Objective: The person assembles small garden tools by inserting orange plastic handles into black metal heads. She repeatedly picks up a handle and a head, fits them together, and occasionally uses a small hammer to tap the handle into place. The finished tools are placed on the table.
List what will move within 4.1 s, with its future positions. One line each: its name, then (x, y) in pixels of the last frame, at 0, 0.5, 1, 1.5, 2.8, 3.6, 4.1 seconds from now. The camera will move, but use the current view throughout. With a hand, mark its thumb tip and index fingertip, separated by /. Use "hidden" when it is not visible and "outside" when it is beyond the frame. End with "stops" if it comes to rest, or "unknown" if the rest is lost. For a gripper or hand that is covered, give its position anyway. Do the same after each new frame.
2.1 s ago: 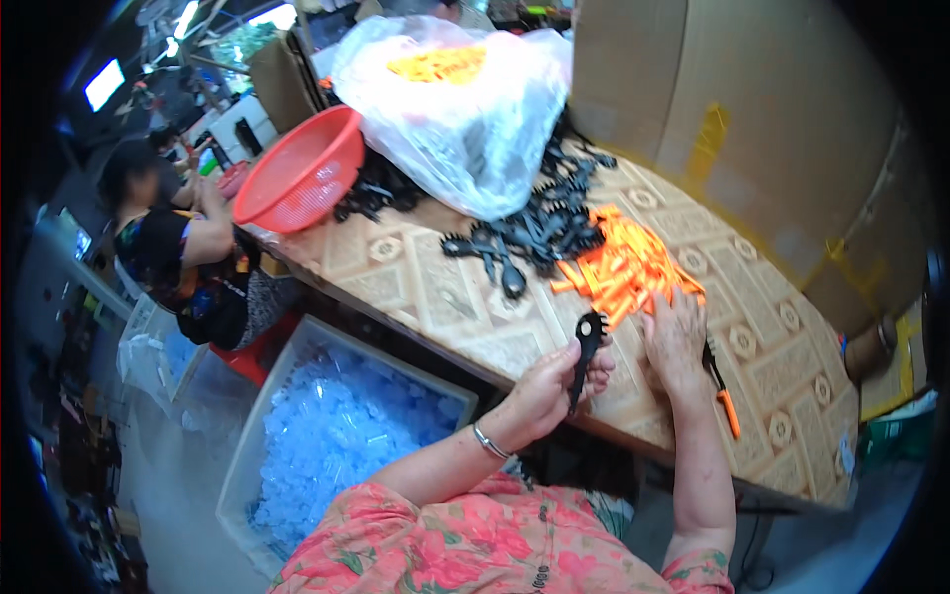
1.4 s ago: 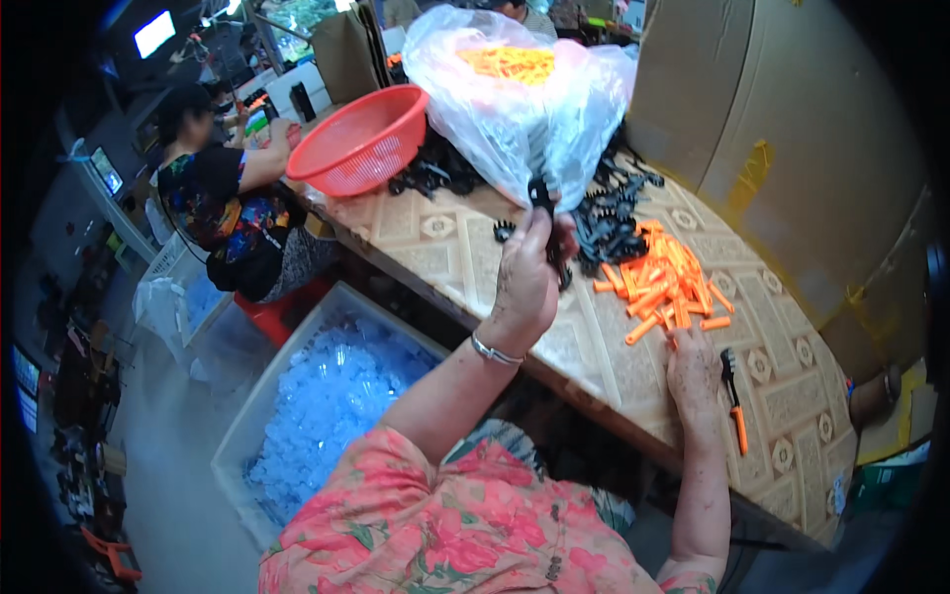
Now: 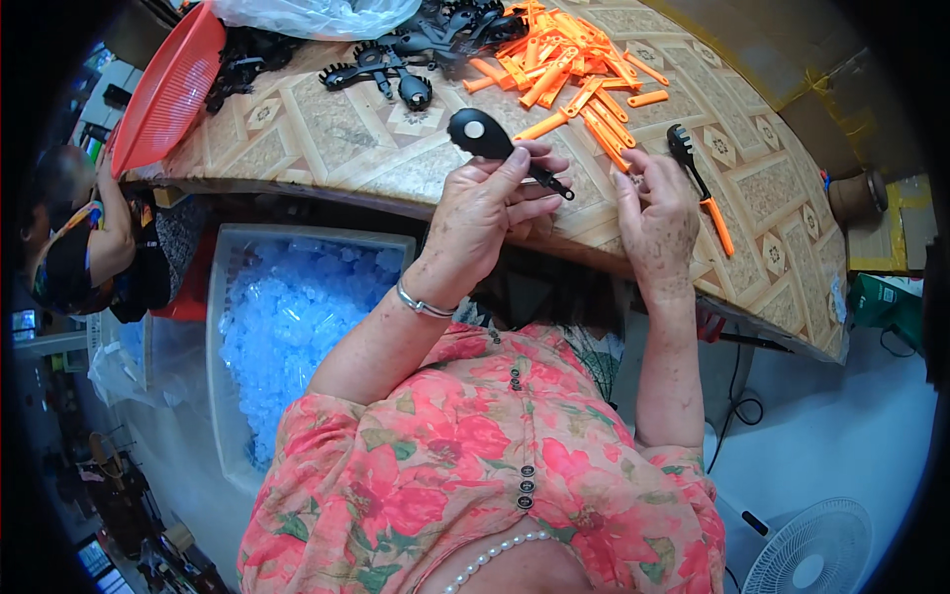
black toothed spoon head: (497, 146) (511, 148) (534, 166) (558, 203) (555, 216) stops
long orange handle half: (612, 151) (600, 168) (608, 214) (632, 263) (628, 296) (625, 309) (616, 312)
left hand: (522, 150)/(548, 152) (544, 165)/(559, 161) (575, 209)/(587, 204) (584, 238)/(603, 243) (604, 268)/(616, 259) (603, 289)/(618, 253) (597, 285)/(611, 271)
right hand: (616, 180)/(624, 162) (600, 199)/(616, 200) (577, 256)/(599, 232) (616, 268)/(632, 248) (618, 291)/(629, 278) (607, 298)/(616, 280) (608, 297)/(617, 293)

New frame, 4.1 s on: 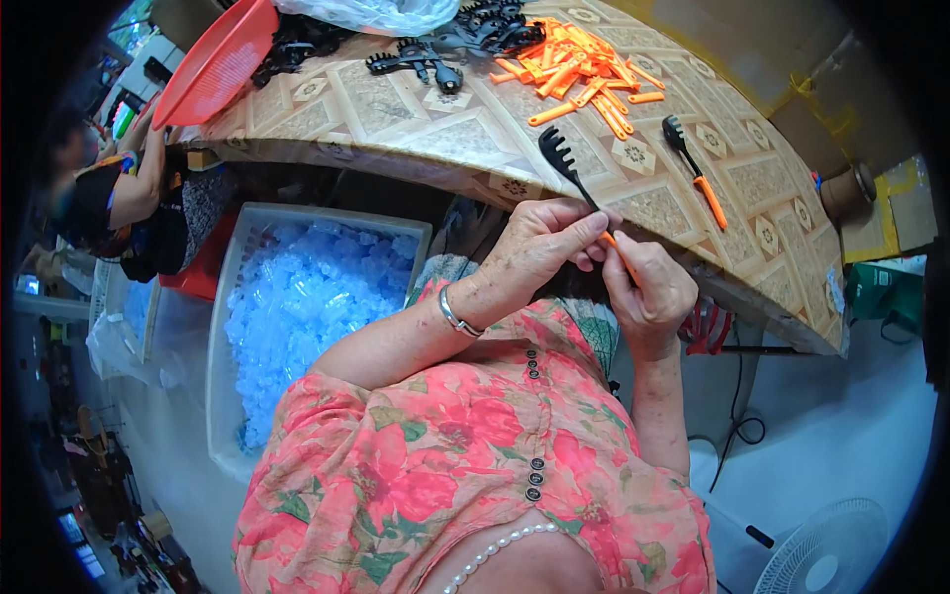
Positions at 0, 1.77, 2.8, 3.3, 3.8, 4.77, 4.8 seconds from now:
black toothed spoon head: (567, 168) hidden (475, 146) (475, 146) (501, 148) (446, 139) (444, 137)
long orange handle half: (620, 255) hidden (558, 203) (558, 201) (579, 208) (537, 173) (532, 170)
short orange handle cover: (551, 114) (575, 153) (614, 161) (612, 167) (575, 201) (551, 89) (549, 89)
right hand: (612, 245)/(620, 234) (600, 153)/(597, 134) (620, 172)/(634, 165) (618, 188)/(618, 170) (589, 219)/(583, 190) (558, 88)/(557, 71) (549, 79)/(547, 64)

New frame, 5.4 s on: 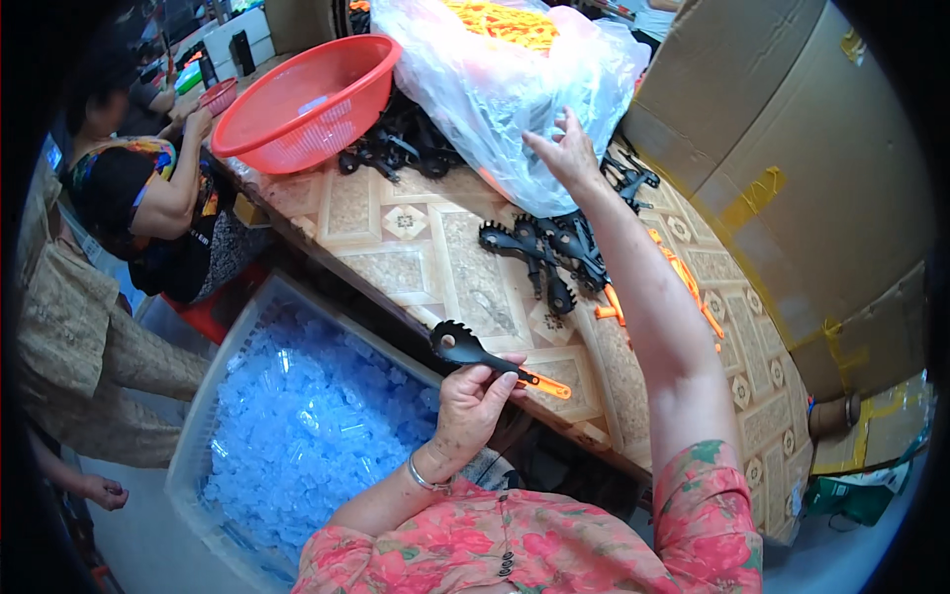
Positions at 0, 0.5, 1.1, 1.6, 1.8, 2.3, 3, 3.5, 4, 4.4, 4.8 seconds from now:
black toothed spoon head: (472, 352) (454, 348) (433, 343) (459, 268) (457, 265) (445, 247) (526, 338) (621, 413) (609, 436) (599, 440) (604, 446)
long orange handle half: (546, 385) (530, 379) (509, 371) (504, 286) (504, 287) (500, 277) (593, 395) (652, 474) (651, 484) (644, 488) (649, 495)
clear plastic bag of parts: (508, 86) (479, 102) (510, 107) (490, 107) (489, 119) (527, 230) stops
orange handle cover: hidden hidden hidden hidden hidden (576, 169) (639, 421) (655, 472) (651, 482) (644, 486) (649, 493)
right hand: (528, 137)/(565, 109) (424, 211)/(411, 203) (504, 205)/(513, 198) (511, 179)/(512, 175) (514, 190)/(515, 183) (564, 168)/(562, 179) (633, 431)/(638, 413) (655, 481)/(661, 463) (652, 491)/(663, 479) (640, 491)/(655, 483) (642, 495)/(656, 488)

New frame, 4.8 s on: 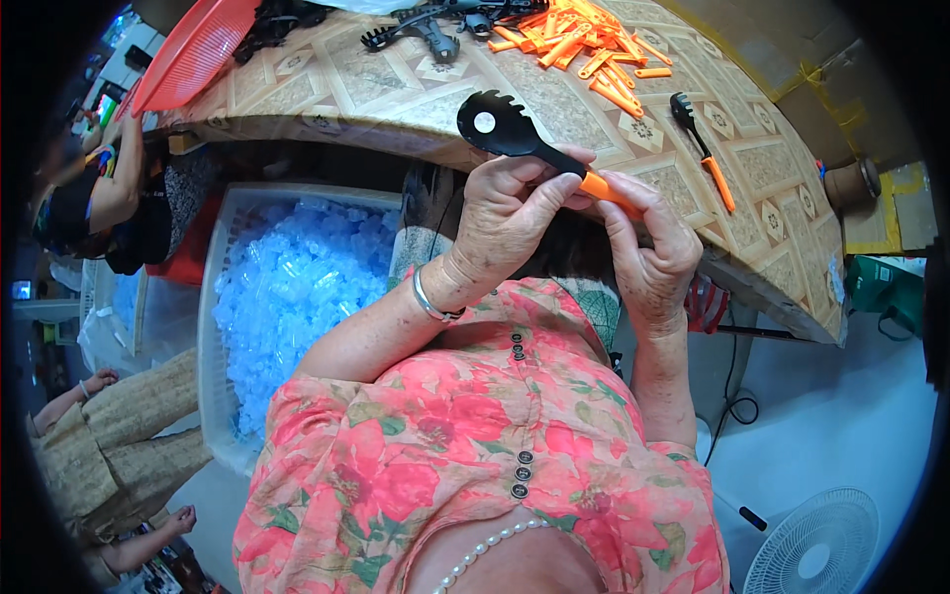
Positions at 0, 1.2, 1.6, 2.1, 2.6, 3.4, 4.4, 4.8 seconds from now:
black toothed spoon head: (514, 135) (541, 152) (549, 148) (569, 142) (535, 113) (528, 120) (519, 144) (493, 125)
long orange handle half: (612, 196) (613, 202) (606, 207) (609, 222) (590, 228) (595, 199) (600, 220) (594, 205)
orange handle cover: (610, 193) (611, 199) (603, 204) (606, 219) (589, 225) (595, 196) (598, 217) (593, 202)
left hand: (573, 180)/(587, 157) (590, 192)/(582, 188) (589, 198)/(568, 197) (590, 210)/(595, 196) (571, 191)/(590, 172) (577, 191)/(575, 154) (575, 211)/(583, 182) (562, 196)/(567, 165)
right hand: (605, 202)/(615, 181) (604, 205)/(611, 182) (599, 202)/(590, 196) (596, 212)/(590, 224) (597, 213)/(556, 218) (579, 202)/(594, 184) (584, 224)/(591, 210) (594, 225)/(602, 208)

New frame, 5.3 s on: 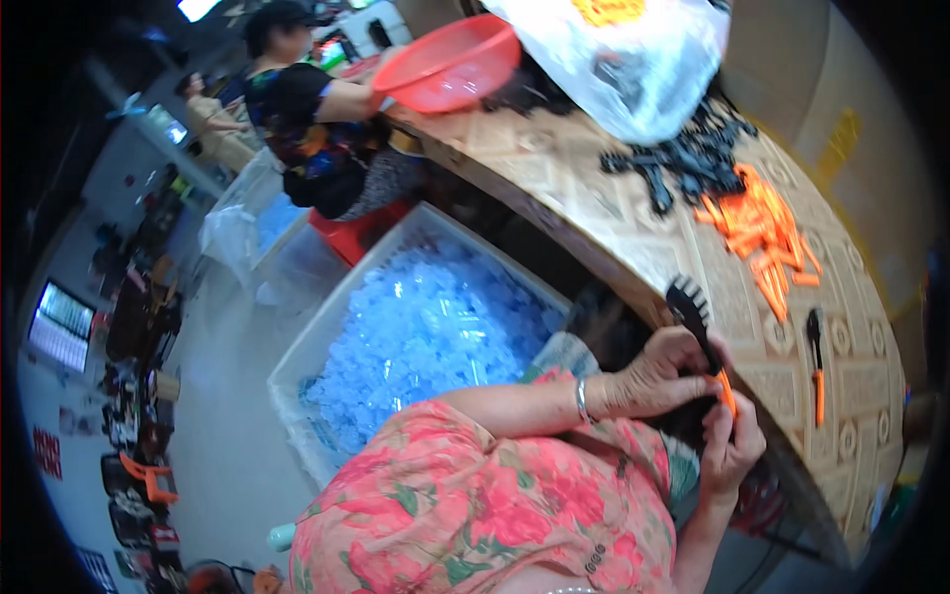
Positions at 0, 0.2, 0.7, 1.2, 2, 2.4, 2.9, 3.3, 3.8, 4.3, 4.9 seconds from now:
black toothed spoon head: (693, 319) (706, 321) (697, 298) (788, 314) (804, 344) stops
long orange handle half: (727, 395) (728, 399) (716, 380) (778, 377) (794, 400) (799, 411) stops
orange handle cover: (727, 392) (727, 396) (716, 377) (778, 374) (794, 397) (799, 408) stops
long orange handle half: hidden hidden hidden (714, 221) (714, 221) (714, 221) (710, 236) (706, 309) (760, 302) (755, 280) (755, 280)
black toothed spoon head: (659, 193) (659, 193) (659, 193) (659, 193) (659, 193) (659, 193) (659, 193) (659, 193) (664, 191) (656, 183) (710, 294)
left hand: (712, 387)/(719, 366) (716, 392)/(723, 372) (712, 370)/(721, 353) (751, 373)/(762, 347) (687, 266)/(694, 246) (696, 227)/(699, 206) (692, 229)/(688, 227) (687, 281)/(691, 290) (670, 211)/(666, 193) (646, 188)/(652, 187) (691, 262)/(701, 277)
right hand: (726, 406)/(723, 395) (724, 405)/(720, 394) (716, 389)/(705, 387) (780, 392)/(761, 398) (800, 411)/(803, 421) (813, 410)/(815, 428) (770, 407)/(769, 419) (724, 363)/(743, 338) (765, 321)/(775, 309) (743, 341)/(758, 316) (727, 343)/(736, 312)

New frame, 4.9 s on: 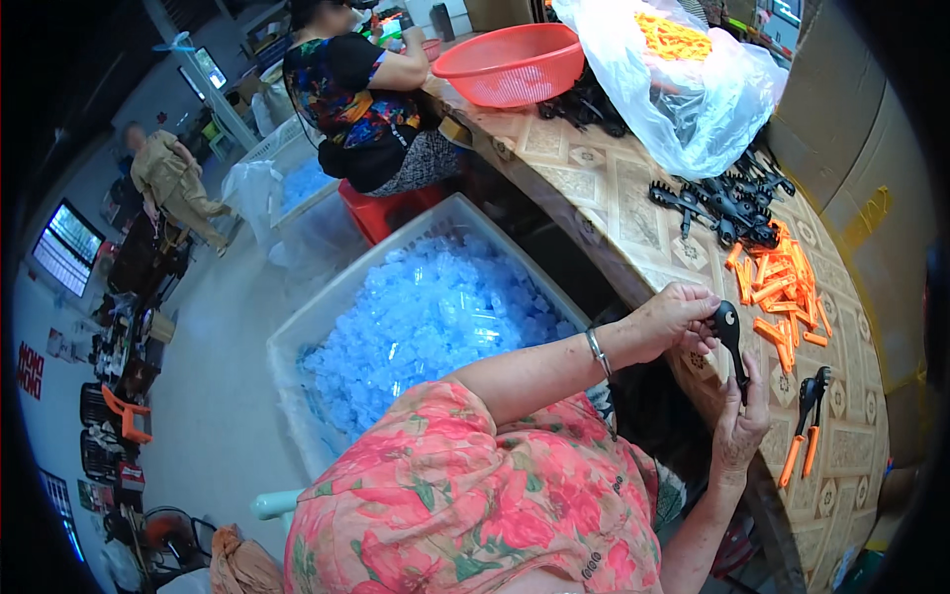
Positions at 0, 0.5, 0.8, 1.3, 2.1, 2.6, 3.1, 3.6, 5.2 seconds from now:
black toothed spoon head: (806, 401) (806, 401) (806, 401) (806, 401) (806, 401) (806, 401) (797, 415) (786, 422) (745, 385)
long orange handle half: (790, 460) (790, 460) (790, 460) (790, 460) (790, 460) (790, 460) (783, 454) (782, 459) (764, 425)
orange handle cover: (791, 457) (791, 457) (791, 457) (791, 457) (791, 457) (791, 457) (786, 452) (784, 457) (764, 422)
black toothed spoon head: (729, 333) (727, 332) (768, 297) (755, 291) stops
small yellow-tipped hammer: hidden hidden hidden hidden (378, 182) (728, 477) (791, 518) (789, 505) (770, 447)
left hand: (718, 299)/(723, 315) (723, 336)/(723, 344) (563, 205)/(573, 206) (208, 258)/(234, 278) (381, 169)/(398, 181) (729, 449)/(735, 438) (785, 426)/(807, 423) (780, 435)/(788, 425) (738, 388)/(751, 382)
right hand: (736, 382)/(749, 354) (720, 379)/(725, 359) (760, 329)/(779, 311) (740, 326)/(757, 295) (700, 360)/(715, 327) (721, 492)/(743, 472) (763, 542)/(769, 533) (764, 521)/(779, 518) (750, 490)/(773, 459)

